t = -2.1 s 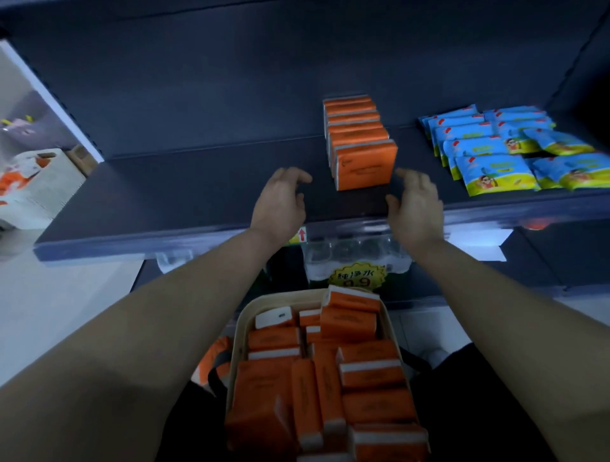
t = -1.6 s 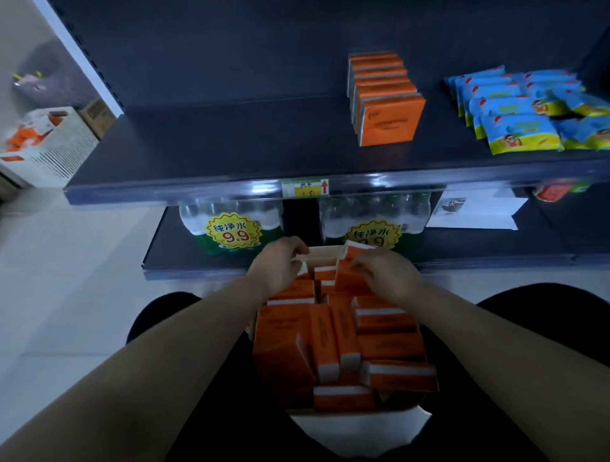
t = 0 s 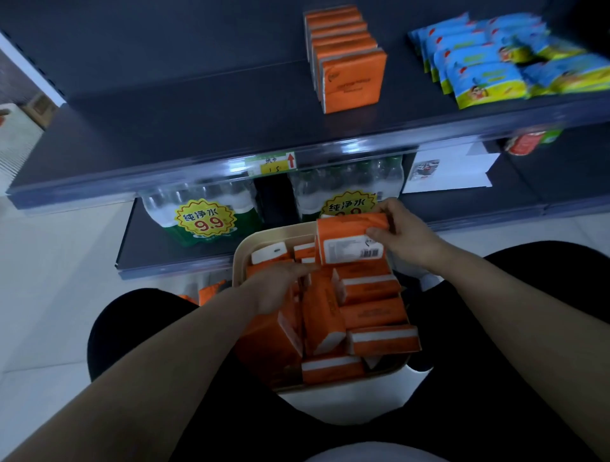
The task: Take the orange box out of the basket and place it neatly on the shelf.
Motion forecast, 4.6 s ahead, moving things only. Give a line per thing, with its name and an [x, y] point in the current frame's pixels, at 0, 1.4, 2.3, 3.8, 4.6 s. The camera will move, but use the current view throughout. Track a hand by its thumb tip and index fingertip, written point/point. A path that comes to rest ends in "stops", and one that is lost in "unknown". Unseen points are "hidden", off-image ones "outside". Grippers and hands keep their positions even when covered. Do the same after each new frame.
orange tissue pack: [351, 238] [337, 256] [361, 207] [354, 103] [355, 103]
orange tissue pack: [322, 312] [295, 260] [301, 183] [354, 64] [352, 70]
left hand: [310, 300]/[311, 283] [296, 251]/[285, 250] [286, 184]/[275, 180] [350, 105]/[337, 71] [309, 118]/[300, 90]
right hand: [366, 227]/[372, 213] [337, 241]/[338, 246] [374, 197]/[383, 172] [363, 102]/[385, 53] [392, 122]/[395, 90]

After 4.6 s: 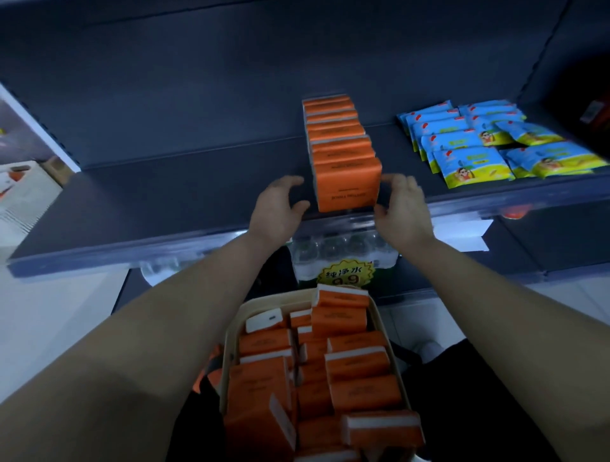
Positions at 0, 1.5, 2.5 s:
orange tissue pack: [357, 363] [376, 332] [337, 258]
orange tissue pack: [356, 342] [353, 359] [244, 241]
left hand: [304, 201]/[296, 175] [336, 399]/[336, 364] [207, 252]/[203, 241]
right hand: [383, 205]/[385, 177] [390, 336]/[395, 311] [353, 257]/[361, 235]

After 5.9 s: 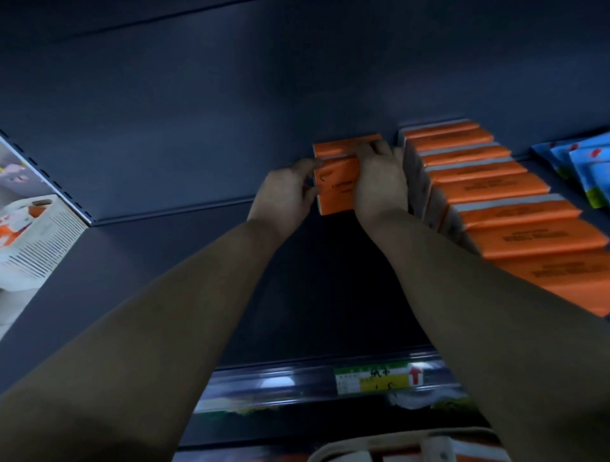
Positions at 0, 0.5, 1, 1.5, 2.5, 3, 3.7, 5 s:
orange tissue pack: [338, 186] [349, 178] [353, 178] [369, 176] [365, 161] stops
orange tissue pack: [343, 148] [348, 144] [349, 145] [367, 143] stops
orange tissue pack: hidden hidden hidden hidden hidden outside outside [401, 426]
left hand: [313, 189]/[320, 160] [313, 189]/[322, 159] [329, 189]/[320, 162] [358, 177]/[346, 160] outside outside outside [367, 449]/[329, 391]
right hand: [364, 162]/[355, 148] [360, 212]/[357, 182] [368, 225]/[369, 195] [387, 220]/[384, 200] outside outside outside outside

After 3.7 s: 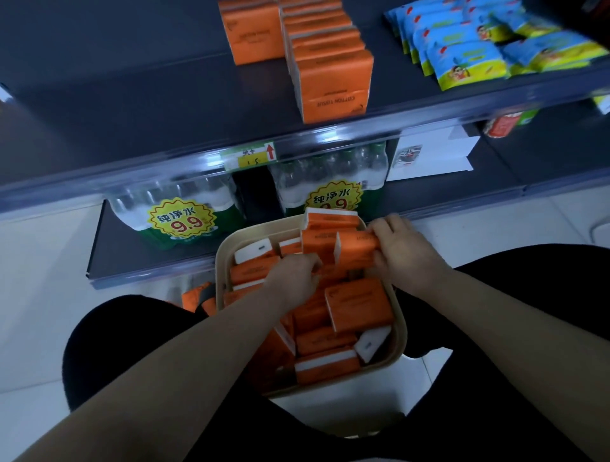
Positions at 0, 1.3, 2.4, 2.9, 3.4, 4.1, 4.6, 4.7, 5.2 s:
orange tissue pack: [356, 248] [317, 140] [240, 93] [251, 68] [256, 62] [254, 58] [258, 49] stops
orange tissue pack: [327, 274] [230, 129] [254, 46] [250, 26] stops
left hand: [319, 274]/[320, 266] [212, 139]/[194, 121] [228, 38]/[226, 15] [203, 31]/[197, 9] [219, 33]/[220, 16] [225, 37]/[213, 9] [212, 90]/[213, 55] [221, 108]/[222, 75] [279, 221]/[279, 197]
right hand: [375, 253]/[370, 232] [339, 142]/[339, 112] [260, 77]/[244, 56] [265, 39]/[251, 19] [250, 22]/[246, 13] [267, 23]/outside [283, 77]/[270, 49] [294, 106]/[279, 78] [345, 224]/[334, 207]

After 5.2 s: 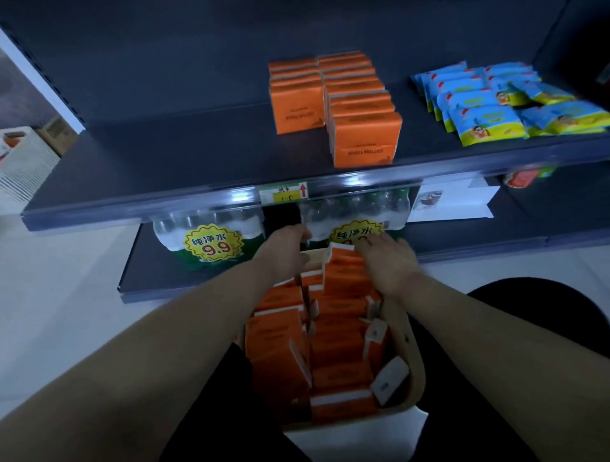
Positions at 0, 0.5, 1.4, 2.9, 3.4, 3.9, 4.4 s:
orange tissue pack: [347, 279] [344, 283] [375, 262] [313, 159] [298, 150] [296, 138] [301, 137]
orange tissue pack: [345, 254] [348, 257] [341, 263] [295, 121] [299, 110] [297, 100] [297, 100]
left hand: [307, 254]/[308, 231] [319, 258]/[317, 241] [328, 250]/[331, 241] [268, 105]/[275, 102] [268, 96]/[266, 84] [271, 121]/[265, 103] [275, 116]/[268, 103]
right hand: [368, 261]/[358, 244] [366, 292]/[358, 263] [391, 265]/[391, 249] [334, 147]/[322, 121] [317, 130]/[303, 106] [314, 114]/[295, 94] [320, 108]/[309, 96]

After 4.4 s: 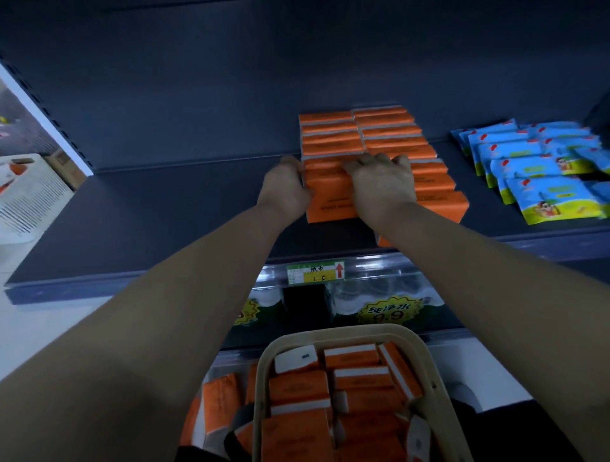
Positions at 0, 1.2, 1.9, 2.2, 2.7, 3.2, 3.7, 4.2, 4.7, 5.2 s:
orange tissue pack: [333, 198] [335, 173] stops
orange tissue pack: hidden outside [356, 417] [361, 401] [360, 367] [372, 288] [389, 269] [334, 231] [338, 227] [339, 226]
orange tissue pack: [297, 436] [297, 436] [297, 451] [301, 436] [310, 428] [302, 272] [345, 211] [333, 194] [338, 191] [339, 193]
left hand: [310, 184]/[302, 168] [260, 397]/[261, 373] [283, 433]/[281, 432] [300, 439]/[288, 417] [305, 444]/[302, 394] [305, 286]/[292, 254] [335, 205]/[335, 175] [326, 173]/[333, 182] [326, 221]/[324, 193] [324, 243]/[323, 189]
right hand: [365, 180]/[350, 163] outside/[298, 436] [382, 457]/[370, 408] [388, 434]/[378, 391] [383, 403]/[385, 368] [396, 306]/[395, 273] [412, 284]/[412, 250] [361, 220]/[345, 197] [365, 214]/[363, 189] [366, 228]/[355, 187]

